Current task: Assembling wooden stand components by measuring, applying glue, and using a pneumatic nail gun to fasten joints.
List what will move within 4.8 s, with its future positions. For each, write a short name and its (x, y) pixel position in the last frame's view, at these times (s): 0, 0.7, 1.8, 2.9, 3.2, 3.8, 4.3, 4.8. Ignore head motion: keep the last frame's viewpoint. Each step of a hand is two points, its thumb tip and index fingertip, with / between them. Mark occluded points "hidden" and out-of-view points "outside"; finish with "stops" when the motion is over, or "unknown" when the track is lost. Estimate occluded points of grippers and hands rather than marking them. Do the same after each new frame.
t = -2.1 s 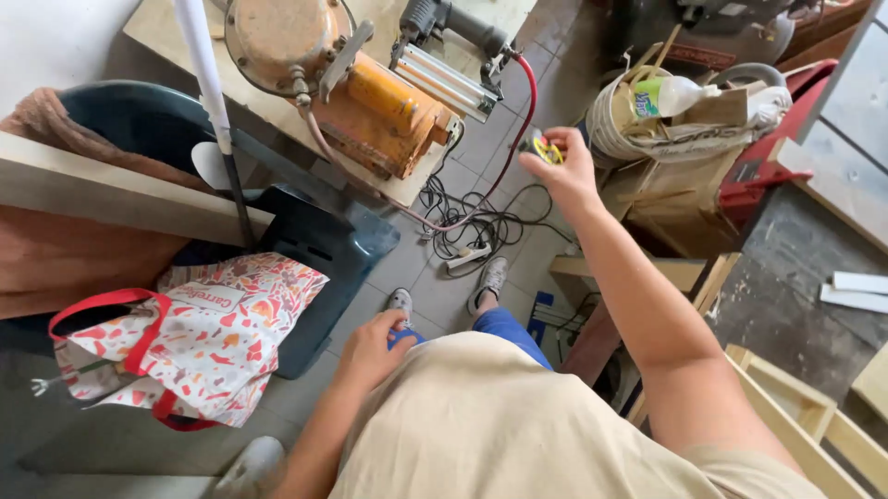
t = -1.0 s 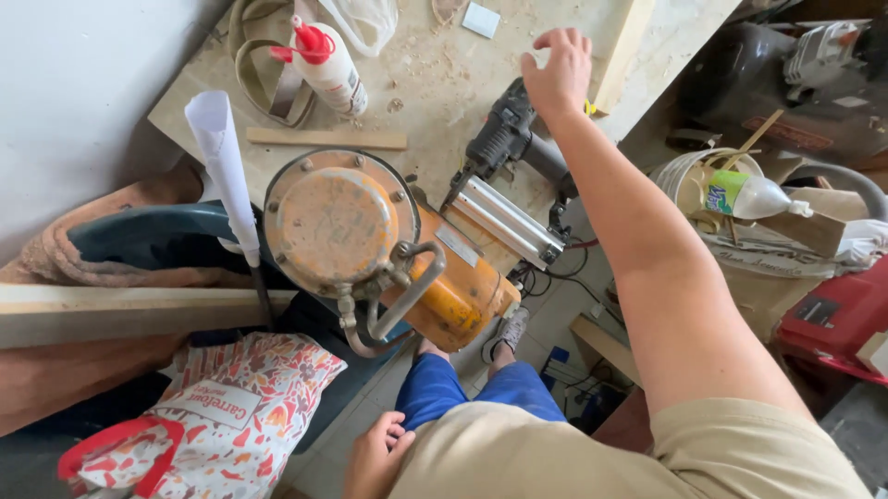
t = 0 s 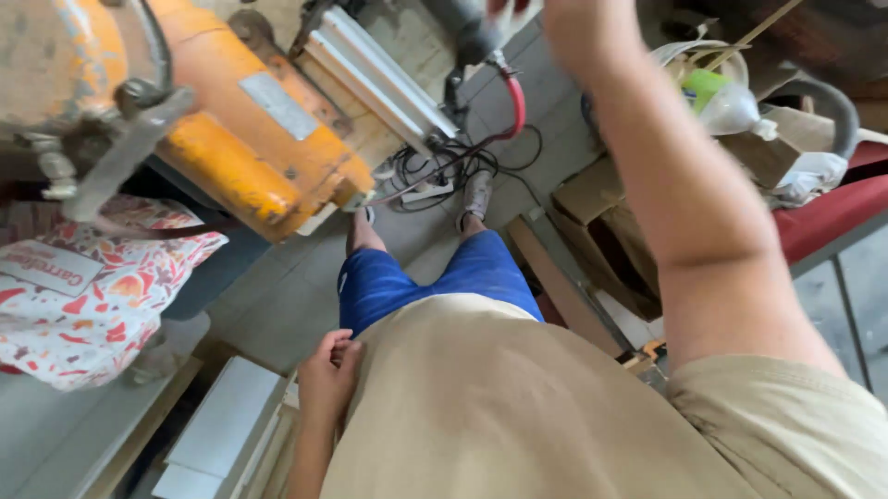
gray pneumatic nail gun: (423, 49) (423, 49) outside outside outside outside outside outside
long silver strip of brad nails: hidden hidden hidden (461, 172) (401, 110) hidden hidden hidden
left hand: (356, 343)/(349, 334) (404, 334)/(393, 330) (480, 162)/(477, 175) (454, 186)/(452, 186) (401, 135)/(405, 131) (402, 83)/(374, 73) (355, 55)/(342, 33) (368, 70)/(346, 44)
right hand: (446, 28)/(475, 14) (475, 252)/(477, 237) (466, 108)/(457, 89) (370, 63)/(361, 48) outside (462, 45)/(448, 19) (472, 82)/(448, 60) (462, 84)/(450, 59)

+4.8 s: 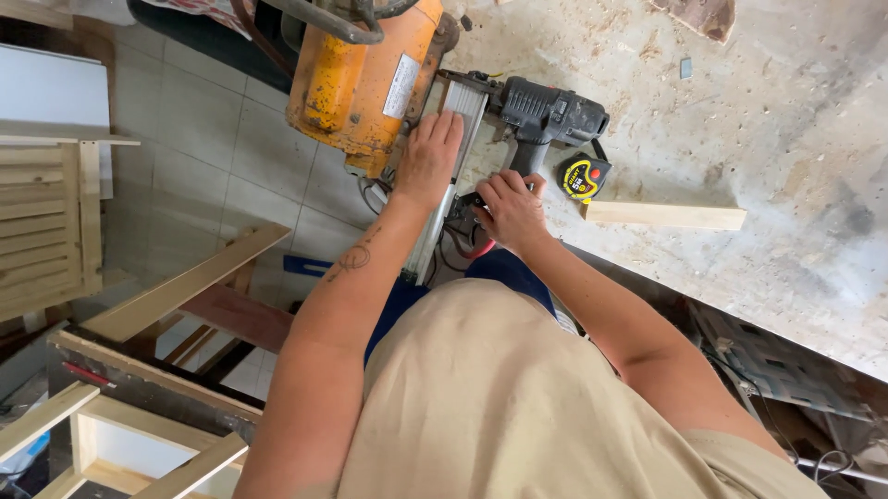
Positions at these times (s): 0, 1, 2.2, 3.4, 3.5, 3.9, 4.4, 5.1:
short pine wood slat: (665, 215) (665, 215) (665, 215) (701, 280) (673, 287) (658, 240) (611, 283) (600, 214)
white glue bottle with red nozzle: hidden hidden hidden outside outside outside outside (533, 163)
left hand: (449, 137)/(459, 116) (455, 143)/(471, 110) (412, 203)/(432, 176) outside outside outside outside (398, 234)/(369, 63)
right hand: (471, 209)/(483, 193) (472, 207)/(482, 193) (469, 221)/(472, 200) (694, 267)/(690, 260) (664, 274)/(660, 268) (675, 236)/(646, 227) (615, 270)/(599, 264) (593, 252)/(603, 218)

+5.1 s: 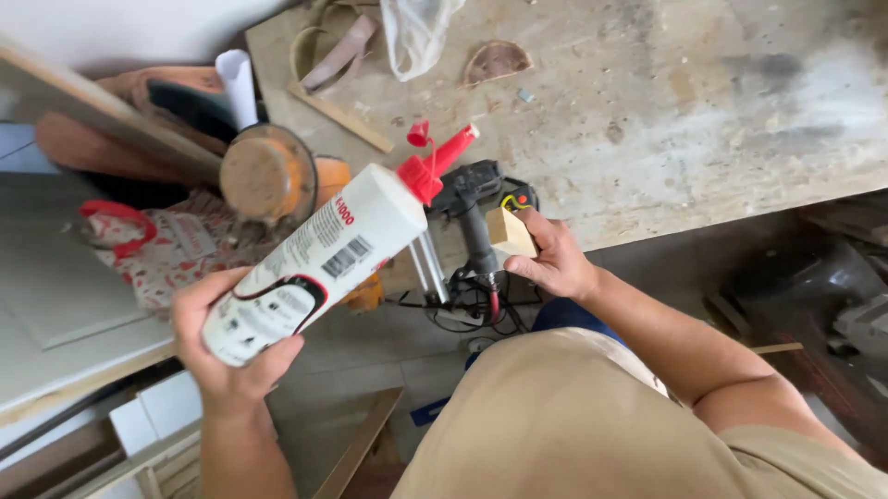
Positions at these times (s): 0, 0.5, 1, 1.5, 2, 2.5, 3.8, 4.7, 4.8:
short pine wood slat: (511, 233) (424, 322) (388, 382) (382, 406) (388, 422) (392, 432) stops
white glue bottle with red nozzle: (316, 263) outside outside outside outside outside outside outside outside
left hand: (307, 339)/(239, 271) outside outside outside outside outside outside outside outside
right hand: (508, 264)/(508, 236) (424, 370)/(415, 328) (382, 437)/(373, 386) (377, 467)/(367, 414) (379, 488)/(370, 433) outside/(382, 447) outside/(377, 448) outside/(385, 447) outside/(386, 447)

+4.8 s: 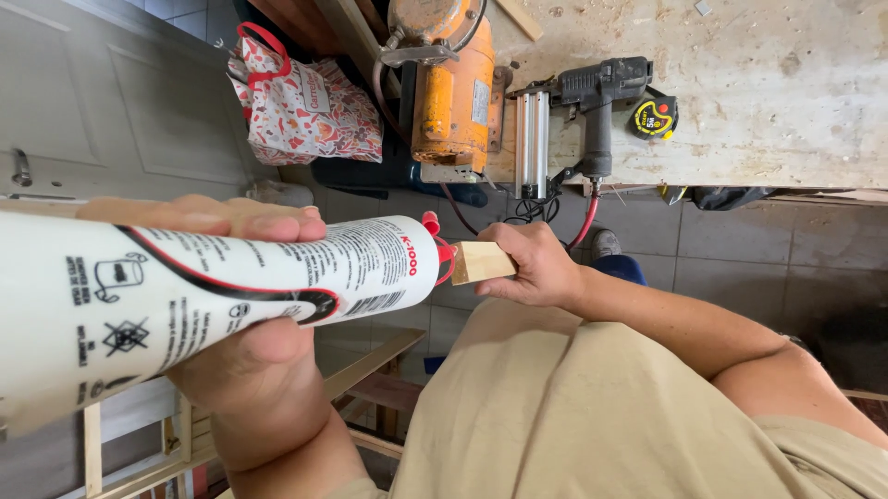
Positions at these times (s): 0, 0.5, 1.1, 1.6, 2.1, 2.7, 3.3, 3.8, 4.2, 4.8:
short pine wood slat: (483, 262) (485, 266) (483, 268) (487, 268) (486, 268) (487, 268) (486, 272) (504, 233) (532, 203) (522, 204)
white glue bottle with red nozzle: (215, 294) (224, 337) (212, 363) (214, 388) (225, 427) (210, 396) (221, 439) (203, 376) (238, 433) (302, 421)
left hand: (293, 331)/(203, 223) (282, 395)/(220, 264) (279, 422)/(226, 289) (273, 469)/(195, 312) (272, 486)/(202, 364) (264, 474)/(182, 331) outside/(207, 381) outside/(137, 393) (137, 495)/(132, 477) (180, 470)/(199, 469)
right hand: (481, 291)/(482, 252) (481, 295)/(484, 256) (480, 297)/(481, 259) (481, 298)/(478, 261) (481, 298)/(478, 261) (480, 299)/(479, 263) (483, 303)/(480, 264) (485, 266)/(489, 221) (569, 139)/(538, 166) (559, 138)/(527, 163)

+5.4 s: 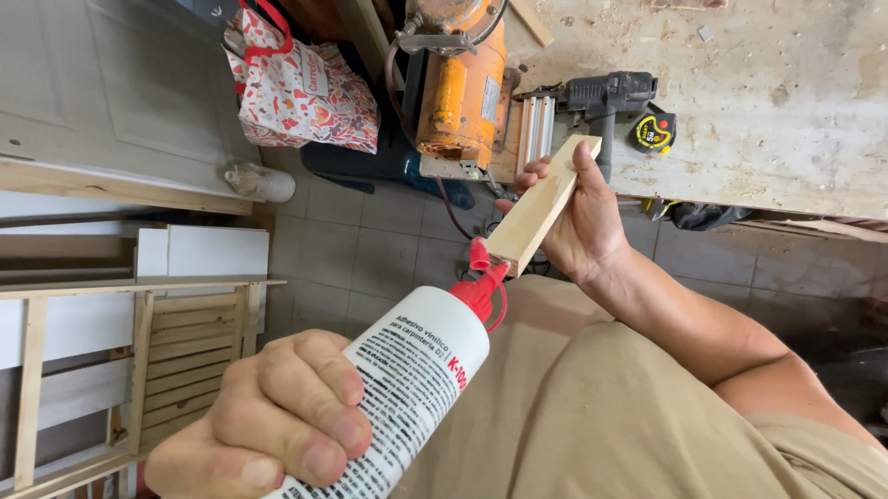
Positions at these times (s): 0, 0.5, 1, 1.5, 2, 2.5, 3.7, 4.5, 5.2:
gray pneumatic nail gun: (599, 105) (599, 105) (599, 105) (599, 105) (599, 105) (599, 105) (589, 104) (471, 182) (418, 308)
short pine wood slat: (542, 204) (541, 209) (557, 204) (786, 139) (846, 188) (796, 199) (691, 152) (473, 342) (268, 375)
white glue bottle with red nozzle: (388, 395) (384, 400) (418, 357) (603, 130) (566, 14) (584, 33) (630, 38) (630, 38) hidden
left hand: (249, 481)/(261, 482) (256, 475)/(266, 480) (287, 443)/(304, 430) (596, 116)/(594, 85) (564, 35)/(597, 22) (575, 46)/(605, 42) (553, 162)/(552, 98) (430, 224)/(443, 214) (389, 297)/(399, 296)
right hand: (584, 141)/(548, 165) (584, 146)/(550, 173) (603, 143)/(566, 167) (815, 115)/(771, 122) (835, 168)/(815, 179) (778, 181)/(771, 186) (667, 136)/(673, 148) (449, 335)/(450, 345) (264, 357)/(257, 373)

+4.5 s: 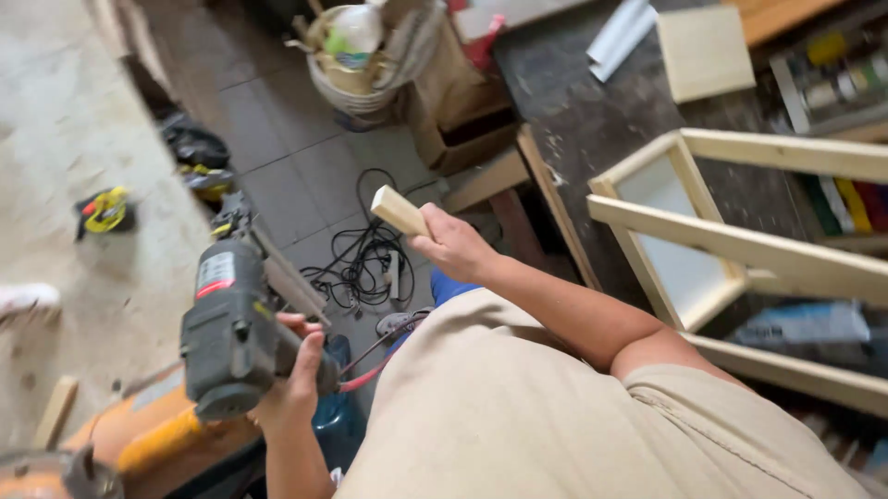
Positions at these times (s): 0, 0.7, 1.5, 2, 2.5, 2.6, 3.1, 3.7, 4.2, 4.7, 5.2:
gray pneumatic nail gun: (233, 316) (421, 290) (547, 416) (537, 456) outside outside outside outside outside outside outside
short pine wood slat: (405, 215) (593, 383) (738, 425) (733, 354) (706, 314) (704, 310) (693, 299) (708, 287) (704, 294) (710, 314) (714, 317)
left hand: (315, 330)/(294, 323) (432, 325)/(425, 317) (562, 429)/(539, 442) (550, 477)/(540, 466) outside outside outside outside outside outside outside
right hand: (414, 239)/(425, 234) (581, 400)/(601, 395) (700, 419)/(717, 410) (720, 353)/(711, 356) (695, 319)/(688, 324) (694, 315)/(687, 321) (685, 304)/(672, 306) (681, 306)/(664, 294) (688, 309)/(672, 308) (704, 325)/(714, 318) (707, 313)/(702, 321)

